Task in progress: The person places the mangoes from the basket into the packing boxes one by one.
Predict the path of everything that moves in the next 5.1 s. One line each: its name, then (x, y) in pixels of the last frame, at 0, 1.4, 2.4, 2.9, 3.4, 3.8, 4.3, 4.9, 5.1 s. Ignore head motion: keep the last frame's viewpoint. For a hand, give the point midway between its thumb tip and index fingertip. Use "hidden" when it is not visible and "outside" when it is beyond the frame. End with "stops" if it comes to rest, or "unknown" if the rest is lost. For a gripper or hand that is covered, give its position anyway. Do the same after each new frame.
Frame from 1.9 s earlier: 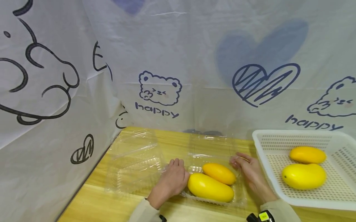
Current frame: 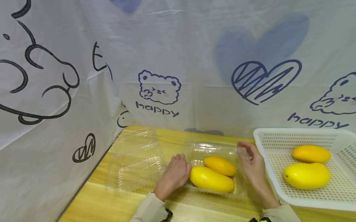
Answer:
clear plastic box with two mangoes: (214, 170) (215, 155) (215, 155) (216, 155) (216, 154) (215, 154) (213, 152) stops
left hand: (185, 162) (188, 148) (187, 155) (187, 155) (187, 154) (186, 153) (184, 152) stops
right hand: (235, 144) (231, 152) (220, 165) (194, 172) (190, 161) (188, 160) (186, 160) (197, 168) (205, 165)

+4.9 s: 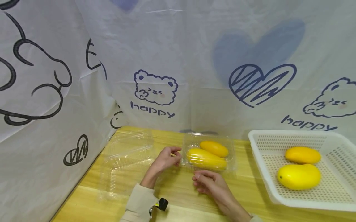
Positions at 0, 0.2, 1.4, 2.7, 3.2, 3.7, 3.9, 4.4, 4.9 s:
left hand: (180, 151) (179, 151) (179, 148) (221, 176) (226, 171) (226, 168) (225, 167) (224, 169) (212, 170)
right hand: (193, 170) (202, 167) (233, 153) (231, 157) (230, 157) stops

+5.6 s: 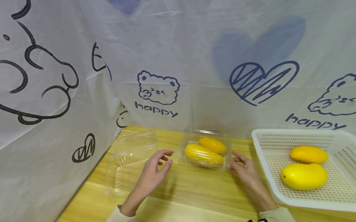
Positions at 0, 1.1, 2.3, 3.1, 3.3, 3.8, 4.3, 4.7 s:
clear plastic box with two mangoes: (205, 149) (203, 147) (194, 142) (170, 139) (161, 137) (147, 136) (142, 137) (140, 136)
open clear plastic clamshell box: (135, 162) (135, 161) (122, 189) (123, 191) (123, 191) (126, 193) (128, 191) (135, 191)
left hand: (172, 155) (112, 161) (90, 192) (88, 196) (87, 196) (90, 197) (94, 195) (99, 195)
right hand: (228, 155) (225, 151) (215, 146) (190, 141) (181, 139) (168, 137) (161, 137) (166, 134)

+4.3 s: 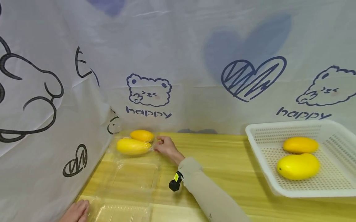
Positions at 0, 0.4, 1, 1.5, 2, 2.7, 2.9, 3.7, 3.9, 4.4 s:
open clear plastic clamshell box: (126, 199) (132, 198) (151, 199) (166, 198) (177, 194) (192, 182) (198, 178) (206, 168) stops
left hand: (89, 208) (95, 207) (115, 206) (131, 205) (143, 201) (161, 185) (165, 180) (177, 167) stops
right hand: (156, 140) (161, 137) (180, 137) (193, 139) (207, 142) (230, 140) (238, 141) (263, 152) (269, 153) (280, 158)

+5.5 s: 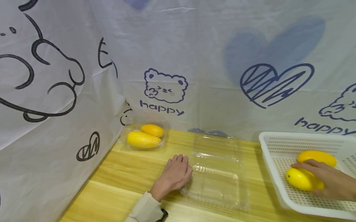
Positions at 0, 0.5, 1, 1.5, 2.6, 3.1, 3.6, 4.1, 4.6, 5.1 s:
large yellow mango: (309, 179) (308, 179) (310, 171) (313, 166) (320, 159) (323, 158) (331, 162) (313, 161) (297, 160) (270, 157)
right hand: (293, 177) (291, 176) (295, 169) (299, 162) (304, 149) (308, 144) (320, 149) (304, 149) (288, 150) (260, 149)

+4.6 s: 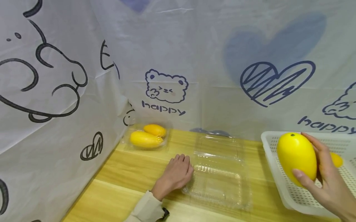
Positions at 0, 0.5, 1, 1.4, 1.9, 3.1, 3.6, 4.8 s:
large yellow mango: (297, 159) (269, 156) (251, 160) (239, 165) (228, 170) (214, 185) (212, 187) (213, 188)
right hand: (289, 149) (261, 149) (243, 153) (231, 158) (222, 163) (207, 177) (204, 178) (221, 174)

